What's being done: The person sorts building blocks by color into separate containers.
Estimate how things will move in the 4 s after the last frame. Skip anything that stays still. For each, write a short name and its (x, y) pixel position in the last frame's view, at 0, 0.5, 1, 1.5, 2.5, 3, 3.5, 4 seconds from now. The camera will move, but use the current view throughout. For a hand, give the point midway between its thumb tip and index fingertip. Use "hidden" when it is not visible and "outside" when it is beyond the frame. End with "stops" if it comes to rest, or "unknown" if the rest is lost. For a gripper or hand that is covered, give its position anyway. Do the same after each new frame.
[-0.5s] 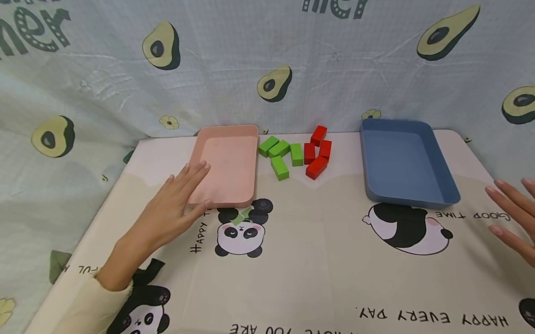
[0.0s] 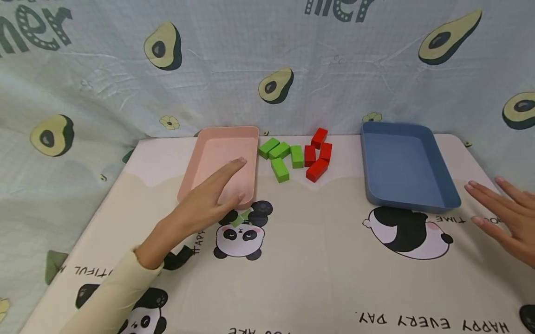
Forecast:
left hand: (241, 178) (254, 177) (268, 179) (284, 173) (307, 164) (313, 164) (318, 169) (323, 175)
right hand: (463, 199) (458, 187) (452, 180) (450, 173) (445, 180) stops

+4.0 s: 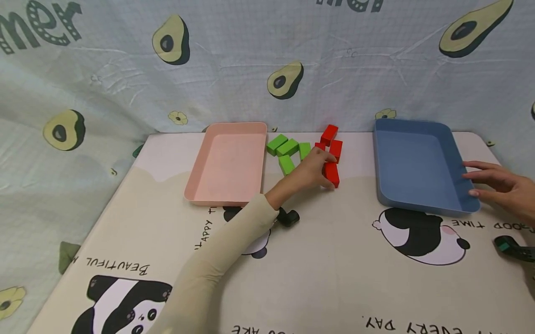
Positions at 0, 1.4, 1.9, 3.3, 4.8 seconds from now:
red block: (332, 174) (353, 167) (361, 169) (392, 164) (406, 164)
left hand: (332, 174) (352, 168) (359, 168) (389, 163) (403, 163)

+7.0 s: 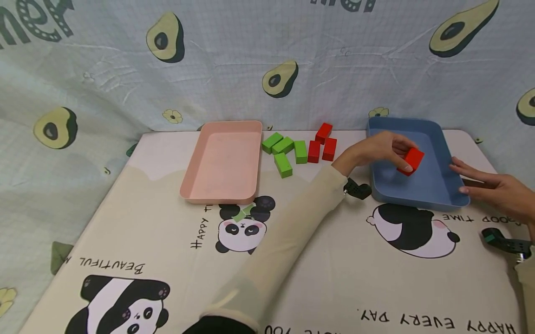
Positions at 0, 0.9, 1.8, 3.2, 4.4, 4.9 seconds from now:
red block: (412, 161) (420, 160) (427, 161) (419, 166) stops
left hand: (411, 160) (418, 158) (425, 160) (424, 153) (346, 141) (312, 141)

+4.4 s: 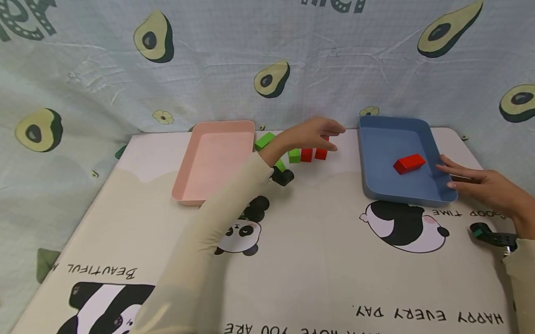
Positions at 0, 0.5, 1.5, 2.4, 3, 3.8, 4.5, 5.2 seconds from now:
red block: (307, 154) (307, 154) (307, 154) (308, 148) (317, 145) (328, 147) (338, 150) (344, 154)
left hand: (338, 141) (305, 141) (303, 147) (306, 147) (315, 144) (329, 146) (338, 148) (343, 152)

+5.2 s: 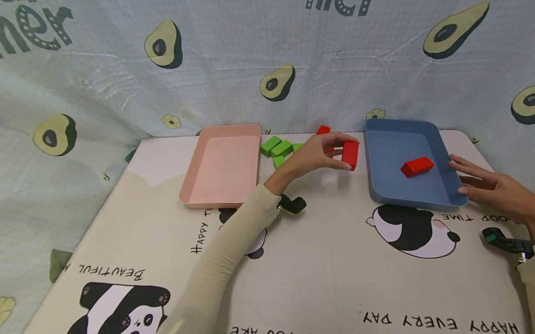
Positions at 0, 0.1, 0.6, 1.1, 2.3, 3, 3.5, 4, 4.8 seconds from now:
red block: (350, 155) (351, 155) (356, 158) (359, 159) (381, 162) (389, 163) (390, 164) (394, 164) (398, 165)
left hand: (349, 153) (350, 154) (355, 157) (358, 158) (380, 160) (387, 162) (388, 163) (393, 164) (398, 166)

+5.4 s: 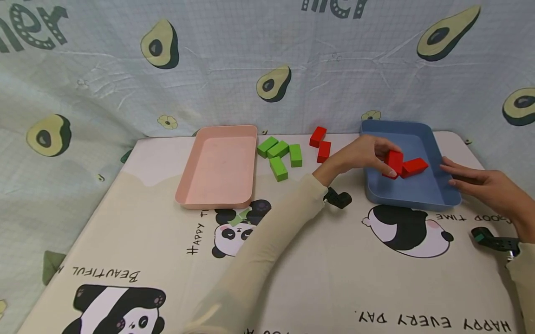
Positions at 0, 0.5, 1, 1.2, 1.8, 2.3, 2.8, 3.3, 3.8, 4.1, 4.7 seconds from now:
red block: (394, 163) (395, 163) (395, 163) (399, 163) (397, 156) (401, 150) (399, 149) (398, 151) (395, 156) (383, 156) (383, 156)
left hand: (395, 164) (396, 163) (397, 164) (399, 164) (395, 157) (399, 150) (399, 150) (398, 152) (400, 150) (389, 144) (333, 139)

